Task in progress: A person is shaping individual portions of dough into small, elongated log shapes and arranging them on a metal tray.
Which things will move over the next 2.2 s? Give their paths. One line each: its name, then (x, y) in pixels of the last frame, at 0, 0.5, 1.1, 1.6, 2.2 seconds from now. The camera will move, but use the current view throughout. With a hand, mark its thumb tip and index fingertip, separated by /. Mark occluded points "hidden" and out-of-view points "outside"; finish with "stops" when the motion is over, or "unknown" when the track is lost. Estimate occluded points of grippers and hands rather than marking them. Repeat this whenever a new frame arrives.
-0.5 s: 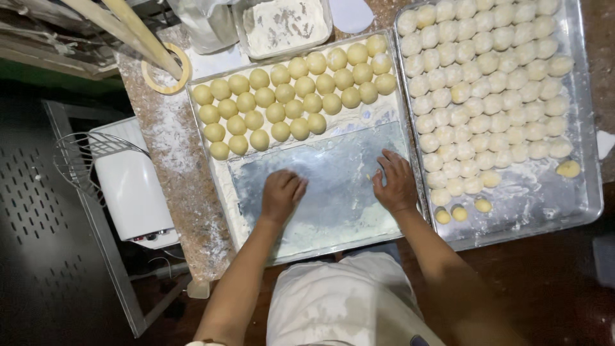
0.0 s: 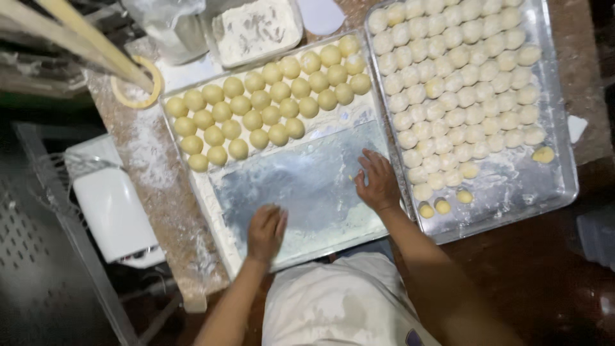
small yellow dough piece: (272, 219) (303, 204) (276, 230) (303, 201) (289, 227)
left hand: (289, 212)/(284, 211) (315, 205)/(309, 208) (294, 214)/(288, 216) (314, 205)/(309, 206) (305, 215)/(301, 215)

